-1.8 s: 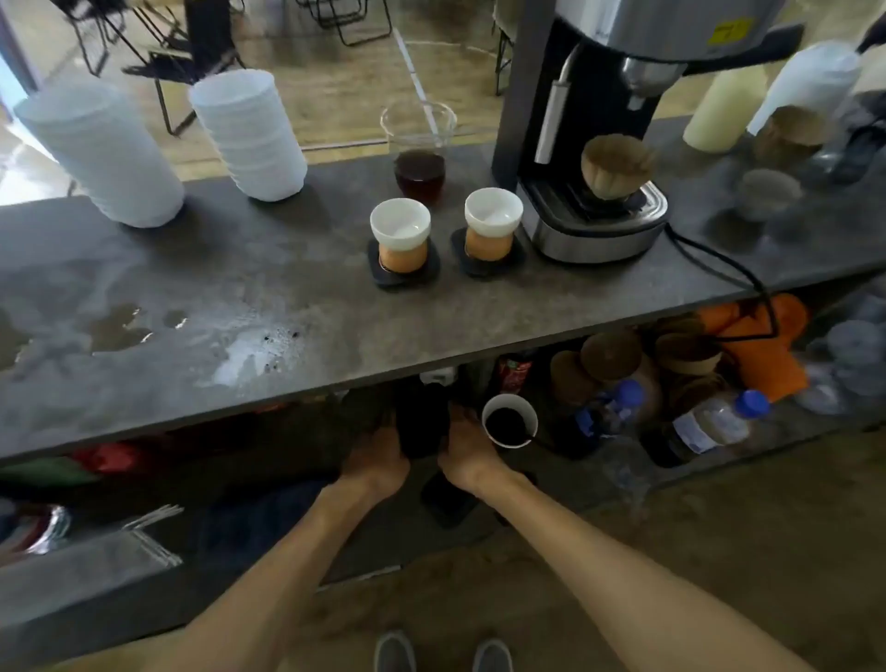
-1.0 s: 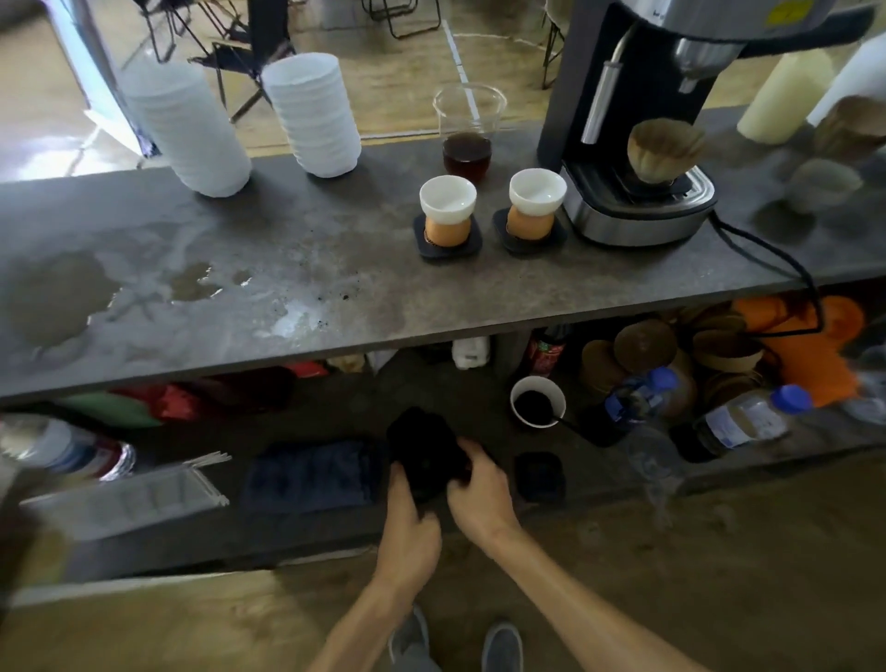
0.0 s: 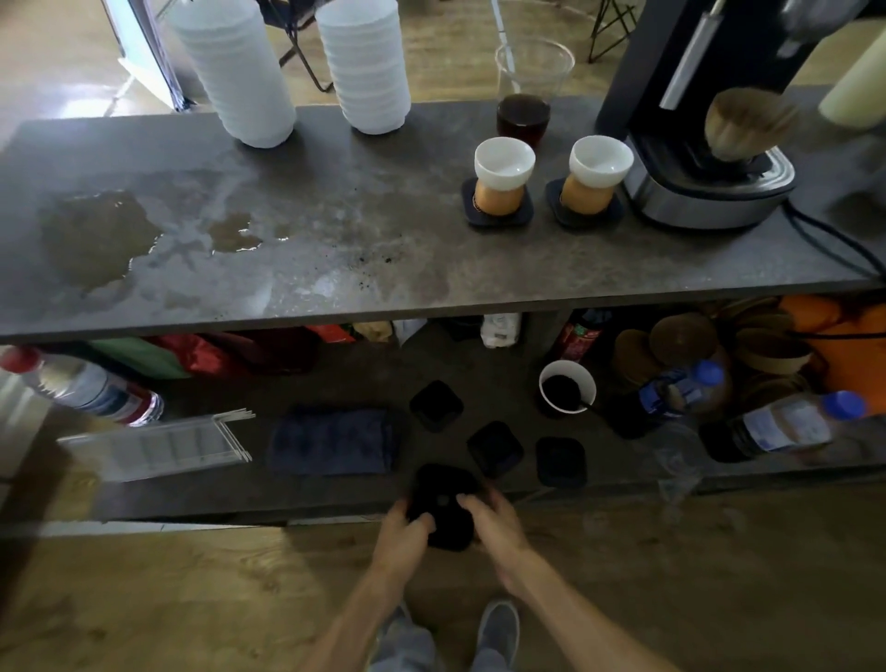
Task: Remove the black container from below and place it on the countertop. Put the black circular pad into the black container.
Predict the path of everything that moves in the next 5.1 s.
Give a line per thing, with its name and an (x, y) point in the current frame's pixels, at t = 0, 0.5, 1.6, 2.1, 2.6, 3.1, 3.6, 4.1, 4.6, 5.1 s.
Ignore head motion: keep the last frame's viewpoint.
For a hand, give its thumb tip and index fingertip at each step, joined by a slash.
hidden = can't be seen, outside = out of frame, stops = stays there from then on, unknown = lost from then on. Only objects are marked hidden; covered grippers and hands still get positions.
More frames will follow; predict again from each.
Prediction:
black square container: (444, 506) (451, 467) (461, 232) (475, 237) stops
black patterned coaster: (494, 449) (494, 449) (494, 449) (494, 449) (496, 445) (503, 439) (605, 311) (584, 283) (568, 306) (544, 294)
left hand: (428, 529)/(424, 503) (456, 518)/(419, 454) (464, 281)/(438, 227) (450, 439)/(456, 418) (476, 458)/(474, 457) (482, 452)/(473, 455) (538, 320)/(552, 307) (518, 288)/(523, 260) (507, 299)/(517, 269) (493, 313)/(494, 298)
right hand: (456, 499)/(474, 480) (468, 475)/(485, 437) (517, 200)/(489, 238) (541, 416)/(526, 419) (517, 445)/(521, 451) (527, 449)/(538, 451) (662, 320)/(623, 315) (647, 289)/(633, 246) (617, 294)/(600, 268) (555, 331)/(546, 312)

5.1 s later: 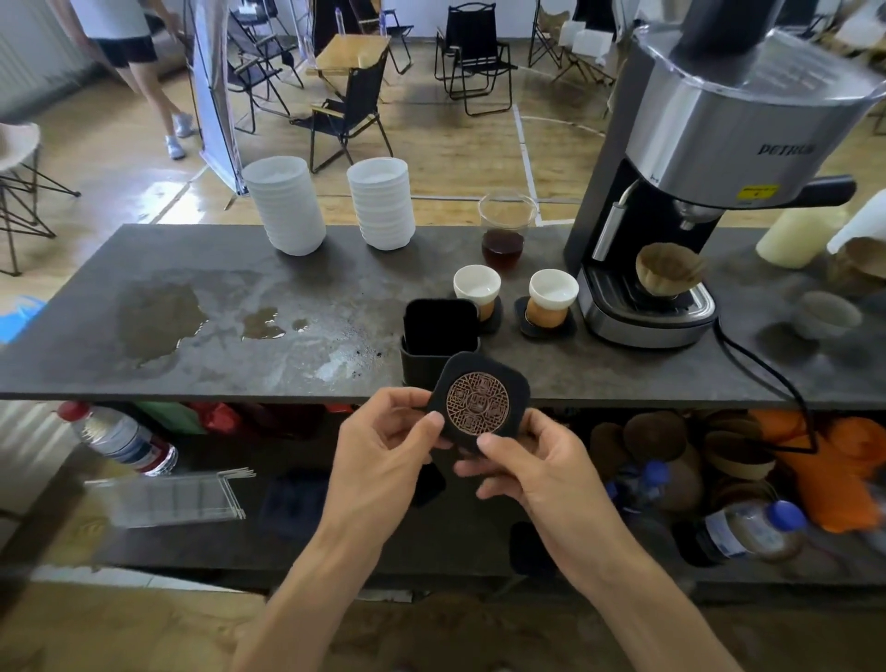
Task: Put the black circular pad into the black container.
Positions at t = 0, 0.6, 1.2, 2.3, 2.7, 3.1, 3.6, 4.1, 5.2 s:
black patterned coaster: (478, 402) (446, 344) (442, 326) (443, 350) (443, 350) (443, 350) (443, 350) (443, 350) hidden
black patterned coaster: (529, 549) (529, 549) (529, 549) (529, 549) (535, 548) (528, 552) (524, 476) (515, 395) (445, 312)
left hand: (437, 414)/(439, 402) (410, 328)/(418, 336) (415, 317)/(402, 319) (483, 434)/(487, 429) (515, 546)/(521, 549) unknown
right hand: (482, 432)/(480, 415) (483, 315)/(480, 313) (478, 307)/(468, 305) (558, 441)/(545, 438) (561, 552)/(552, 562) (549, 552)/(547, 561) (546, 484)/(553, 488) (563, 401)/(555, 392) (480, 301)/(477, 318)

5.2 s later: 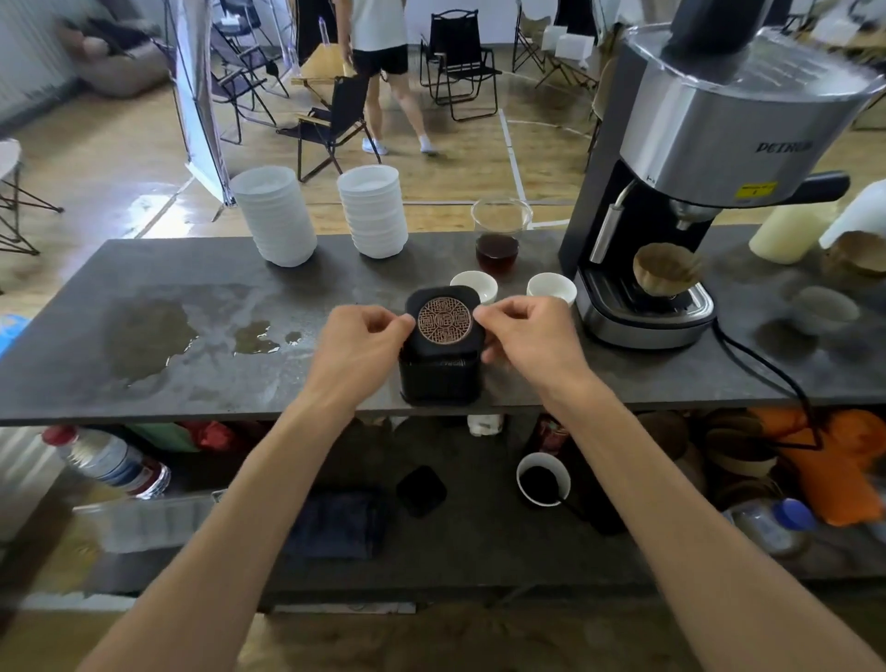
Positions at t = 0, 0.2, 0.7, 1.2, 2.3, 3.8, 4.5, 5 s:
black patterned coaster: (443, 320) (441, 332) (440, 353) (438, 358) (438, 358) (438, 358) hidden hidden
black patterned coaster: (421, 490) (421, 490) (421, 490) (421, 490) (424, 498) (494, 472) (440, 326) (439, 353)
left hand: (409, 309)/(415, 337) (408, 320)/(407, 343) (410, 341)/(394, 371) (412, 420)/(417, 417) (403, 515)/(410, 507) (447, 456)/(455, 453) (409, 305)/(405, 340) (405, 334)/(389, 369)
right hand: (479, 309)/(477, 326) (467, 319)/(471, 341) (483, 343)/(475, 358) (500, 403)/(484, 409) (432, 499)/(442, 513) (519, 470)/(513, 468) (463, 311)/(472, 341) (466, 333)/(482, 359)

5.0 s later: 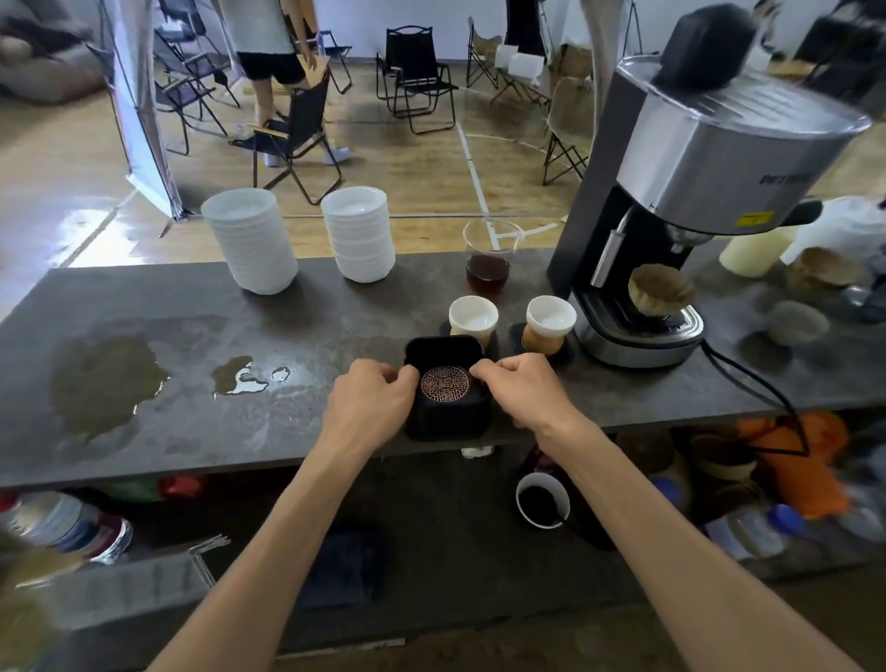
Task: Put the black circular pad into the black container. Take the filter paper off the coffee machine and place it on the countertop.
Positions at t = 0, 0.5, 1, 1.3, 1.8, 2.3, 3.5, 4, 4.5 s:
brown fluted filter cup: (660, 290) (660, 290) (651, 290) (664, 290) (787, 353) (779, 353) (788, 352) stops
black patterned coaster: (649, 321) (649, 321) (649, 321) (649, 321) (649, 321) (649, 321) (664, 336) (556, 366) (443, 368)
left hand: (408, 366)/(396, 406) (503, 377)/(511, 376) (643, 326)/(643, 298) (656, 324)/(662, 276) (770, 373)/(786, 336) (758, 374)/(775, 338) (637, 357)/(639, 326) (529, 363)/(544, 363) (411, 354)/(414, 377)
right hand: (473, 362)/(493, 389) (624, 338)/(623, 366) (650, 309)/(681, 289) (674, 312)/(696, 287) (791, 378)/(818, 350) (780, 381)/(807, 351) (703, 335)/(703, 337) (597, 343)/(595, 339) (474, 360)/(486, 356)

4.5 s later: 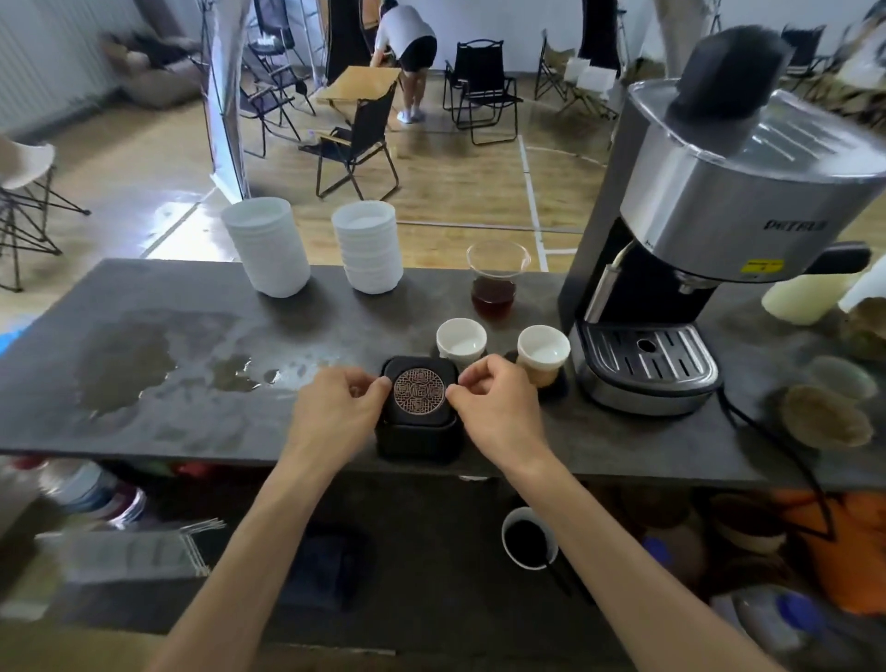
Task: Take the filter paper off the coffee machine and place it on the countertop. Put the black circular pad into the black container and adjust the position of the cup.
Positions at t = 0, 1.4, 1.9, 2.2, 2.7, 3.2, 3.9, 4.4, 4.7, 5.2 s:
black patterned coaster: (418, 391) (419, 410) (419, 410) (419, 410) (419, 410) (419, 410) (419, 410) hidden hidden hidden
white cup with tan sleeve: (461, 342) (460, 344) (417, 310) stops
black patterned coaster: (462, 370) (462, 370) (462, 370) (462, 370) (462, 370) (455, 348) (441, 347) (420, 393) (418, 403) (428, 399)
left hand: (384, 374)/(386, 397) (410, 299)/(433, 326) (354, 272)/(392, 295) (347, 284)/(384, 309) (389, 302)/(425, 350) (380, 294)/(421, 337) (407, 334)/(411, 339) (397, 382)/(378, 363) (399, 391)/(378, 376) (436, 353)/(445, 342)
right hand: (448, 386)/(460, 384) (489, 363)/(475, 355) (456, 319)/(448, 305) (461, 319)/(450, 309) (486, 332)/(467, 347) (484, 344)/(459, 342) (479, 311)/(447, 310) (448, 385)/(467, 383) (452, 394)/(465, 395) (558, 396)/(556, 387)

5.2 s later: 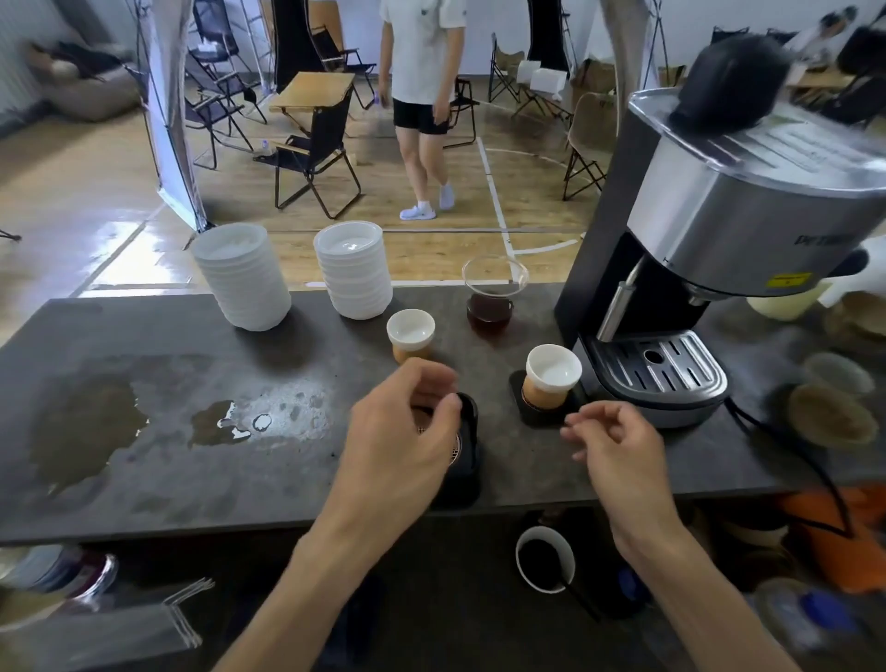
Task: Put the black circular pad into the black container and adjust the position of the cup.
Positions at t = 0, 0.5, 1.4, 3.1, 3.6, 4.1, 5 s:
black square container: (462, 457) (462, 457) (462, 457) (462, 457) (462, 457) (425, 459) (424, 458)
white cup with tan sleeve: (551, 376) (558, 370) (546, 332) (538, 336) stops
left hand: (454, 393)/(464, 380) (540, 348)/(559, 352) (521, 313)/(558, 326) (338, 381)/(356, 394) (360, 421)/(395, 441) (360, 434)/(410, 446) (375, 442)/(398, 440)
right hand: (578, 422)/(575, 412) (599, 376)/(579, 364) (570, 380)/(566, 332) (487, 474)/(484, 403) (480, 465)/(472, 426) (476, 456)/(468, 428) (477, 451)/(470, 425)

